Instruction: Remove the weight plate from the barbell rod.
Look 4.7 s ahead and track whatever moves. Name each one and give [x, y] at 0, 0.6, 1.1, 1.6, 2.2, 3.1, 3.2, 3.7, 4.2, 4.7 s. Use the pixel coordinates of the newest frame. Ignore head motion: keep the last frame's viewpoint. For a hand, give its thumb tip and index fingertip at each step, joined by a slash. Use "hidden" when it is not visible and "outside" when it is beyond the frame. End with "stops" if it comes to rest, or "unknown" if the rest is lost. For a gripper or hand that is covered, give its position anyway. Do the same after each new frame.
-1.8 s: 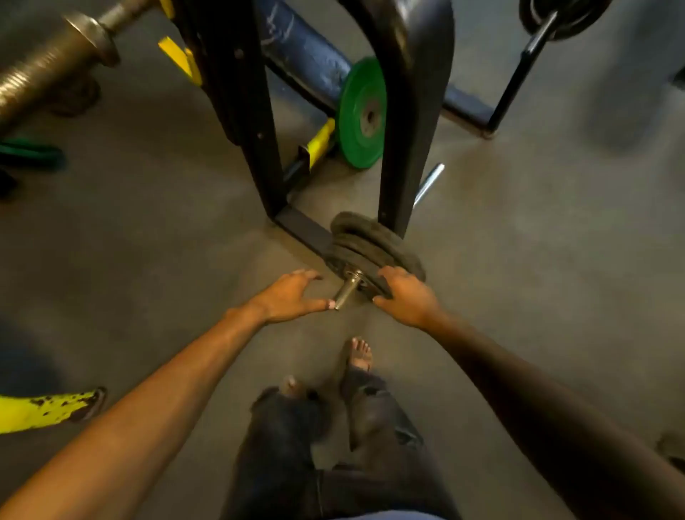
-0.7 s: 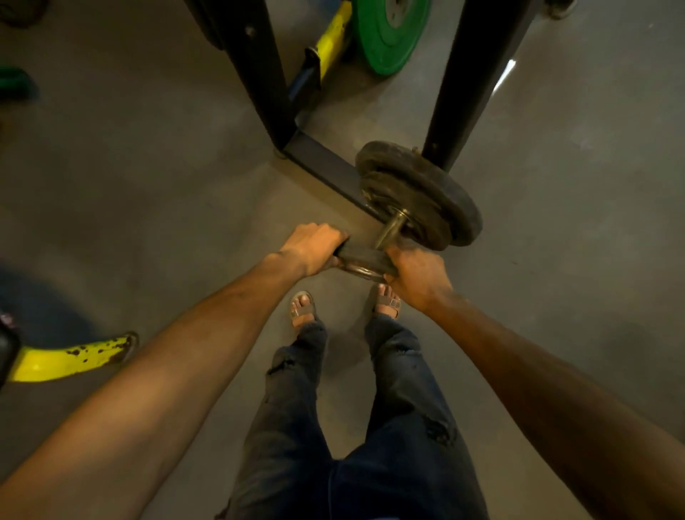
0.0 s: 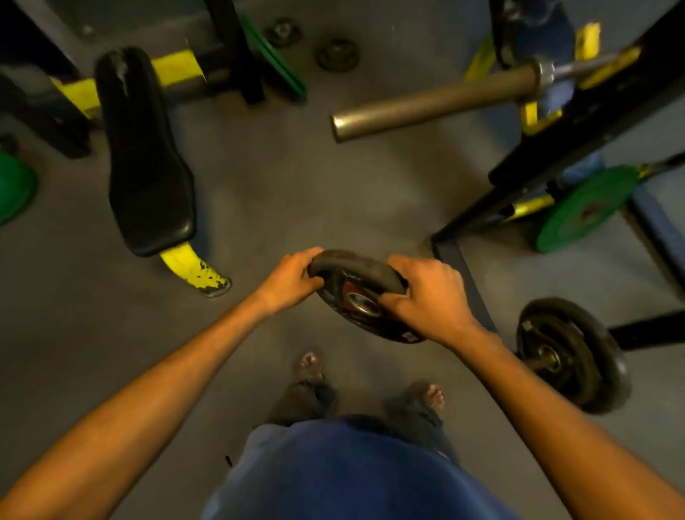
black weight plate with red center: [364, 297] [318, 143] [336, 119] [402, 104] [511, 78] [520, 81] stops
black weight plate: [557, 356] [557, 356] [557, 356] [557, 356] [557, 356] [557, 356] [557, 356] [557, 356] [541, 353] [504, 363]
left hand: [317, 283]/[328, 270] [278, 112]/[287, 105] [312, 73]/[324, 71] [371, 37]/[385, 38] outside/[485, 28] [511, 178]/[542, 160] [521, 218]/[545, 204] [545, 330]/[559, 311] [534, 335]/[557, 331] [506, 344]/[524, 348]
right hand: [383, 295]/[396, 287] [333, 136]/[342, 129] [335, 92]/[345, 92] [388, 74]/[433, 124] [530, 20]/[539, 72] [544, 204]/[564, 224] [548, 251]/[568, 263] [578, 363]/[598, 368] [565, 377]/[582, 371] [529, 382]/[536, 376]

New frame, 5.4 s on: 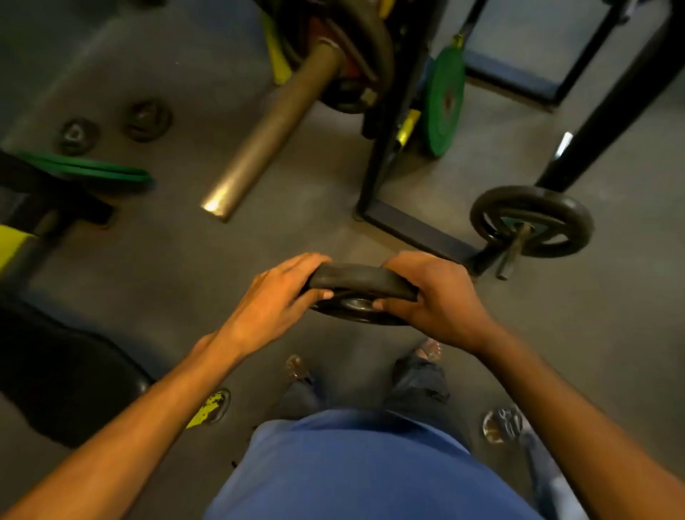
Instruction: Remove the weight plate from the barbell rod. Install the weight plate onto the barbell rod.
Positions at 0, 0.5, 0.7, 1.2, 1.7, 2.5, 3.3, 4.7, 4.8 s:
black weight plate: [360, 294] [166, 260] [170, 230] [183, 209] [202, 165] [212, 99] [245, 14] hidden hidden
left hand: [330, 294]/[330, 271] [110, 251]/[105, 218] [120, 215]/[113, 187] [143, 182]/[144, 156] [164, 145]/[168, 118] [193, 115]/[191, 44] [261, 97]/[269, 44] outside outside
right hand: [376, 302]/[382, 286] [147, 272]/[173, 248] [152, 237]/[175, 217] [163, 197]/[192, 184] [197, 171]/[215, 154] [240, 90]/[320, 105] [300, 81]/[334, 78] outside outside

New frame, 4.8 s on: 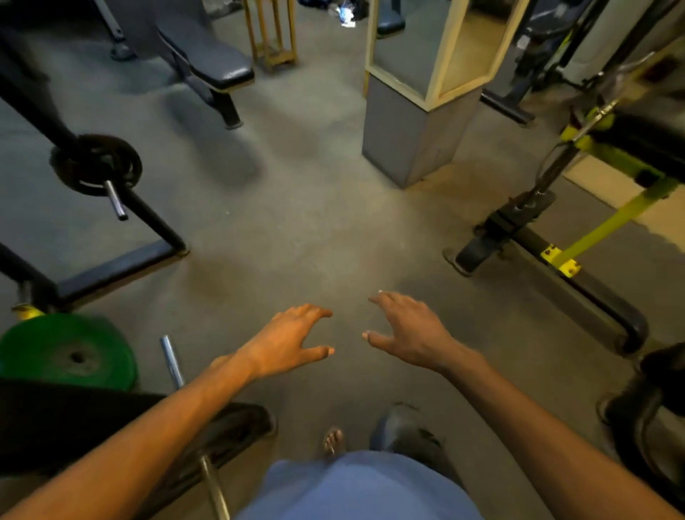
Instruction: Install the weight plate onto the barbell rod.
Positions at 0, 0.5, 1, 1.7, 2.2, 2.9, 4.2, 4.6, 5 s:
black weight plate: hidden hidden hidden [83, 140] [83, 140] [75, 136] [86, 134] [16, 65] outside
left hand: [331, 346]/[328, 308] [298, 169]/[286, 155] [213, 97]/[199, 93] [108, 60]/[94, 67] [71, 75]/[63, 88] [74, 98]/[74, 114] [82, 114]/[83, 119] [21, 51]/[19, 59] outside
right hand: [364, 332]/[371, 295] [314, 158]/[313, 143] [222, 84]/[217, 76] [104, 40]/[93, 42] [51, 51]/[35, 58] [50, 92]/[42, 109] [60, 115]/[63, 121] outside outside

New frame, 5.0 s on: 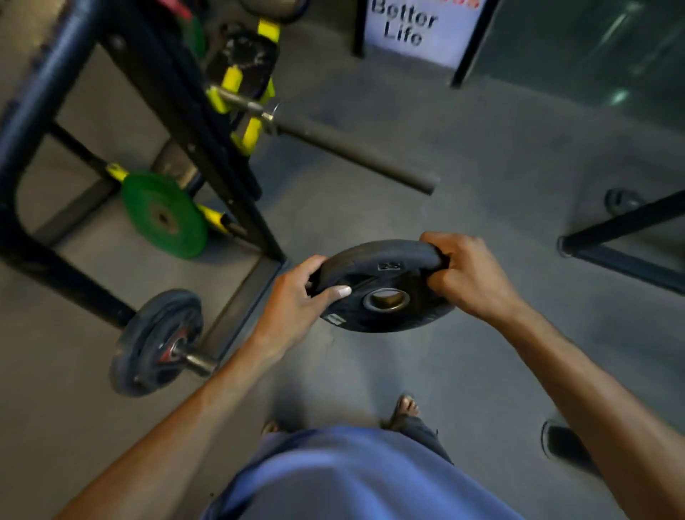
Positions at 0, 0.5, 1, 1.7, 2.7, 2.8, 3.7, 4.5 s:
black weight plate: [383, 287] [441, 221] [432, 194] [388, 187] [293, 130] [280, 122] [282, 131] [282, 131]
left hand: [348, 288]/[342, 272] [446, 215]/[428, 207] [440, 181]/[422, 174] [429, 170]/[409, 174] [306, 81]/[282, 125] [289, 69]/[265, 118] [300, 241]/[275, 265] [188, 350]/[156, 359]
right hand: [436, 278]/[427, 266] [521, 192]/[515, 182] [492, 151]/[487, 139] [441, 131]/[428, 127] [329, 60]/[315, 63] [307, 55]/[300, 54] [307, 171]/[284, 152] [198, 326]/[169, 310]

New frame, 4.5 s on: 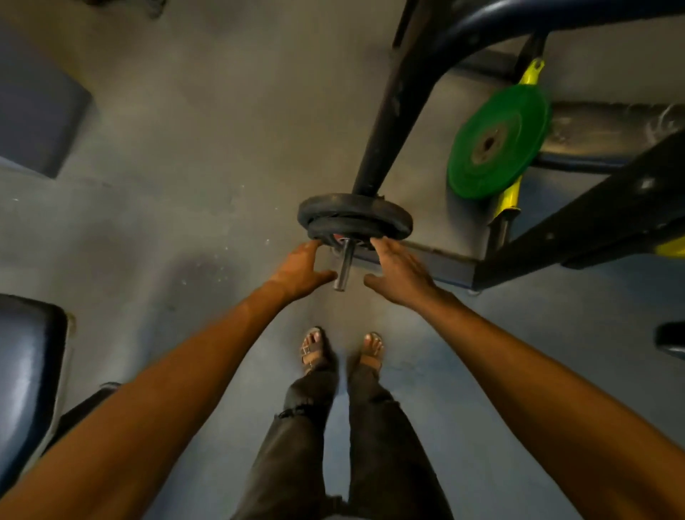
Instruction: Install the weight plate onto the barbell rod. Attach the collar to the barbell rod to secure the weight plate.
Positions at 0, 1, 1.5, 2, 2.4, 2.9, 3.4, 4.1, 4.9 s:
black weight plate with red center: [350, 229] [337, 295] [357, 409] outside outside outside outside outside outside
left hand: [336, 275]/[321, 242] [322, 293]/[324, 283] [321, 437]/[326, 409] outside outside outside outside outside outside
right hand: [363, 276]/[374, 235] [355, 298]/[349, 281] [399, 445]/[389, 418] outside outside outside outside outside outside

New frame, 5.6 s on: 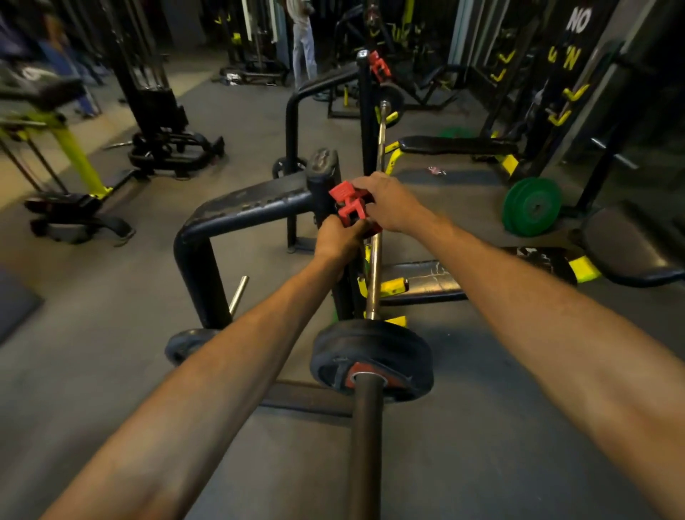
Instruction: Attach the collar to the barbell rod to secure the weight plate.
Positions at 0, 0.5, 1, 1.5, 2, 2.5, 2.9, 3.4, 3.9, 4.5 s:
red barbell collar clamp: [352, 205] [381, 227] outside outside outside [365, 470] [371, 388] [374, 392] [334, 397] hidden
left hand: [370, 221]/[370, 225] [372, 235]/[375, 224] outside/[336, 488] outside outside [354, 484]/[354, 466] [373, 398]/[358, 400] [373, 397]/[360, 402] [255, 408]/[258, 391] [59, 328]/[67, 318]
right hand: [370, 208]/[352, 192] [388, 217]/[383, 196] outside/[363, 461] outside outside [387, 499]/[391, 458] [391, 386]/[393, 397] [404, 394]/[385, 403] [329, 396]/[338, 381] [79, 326]/[108, 304]

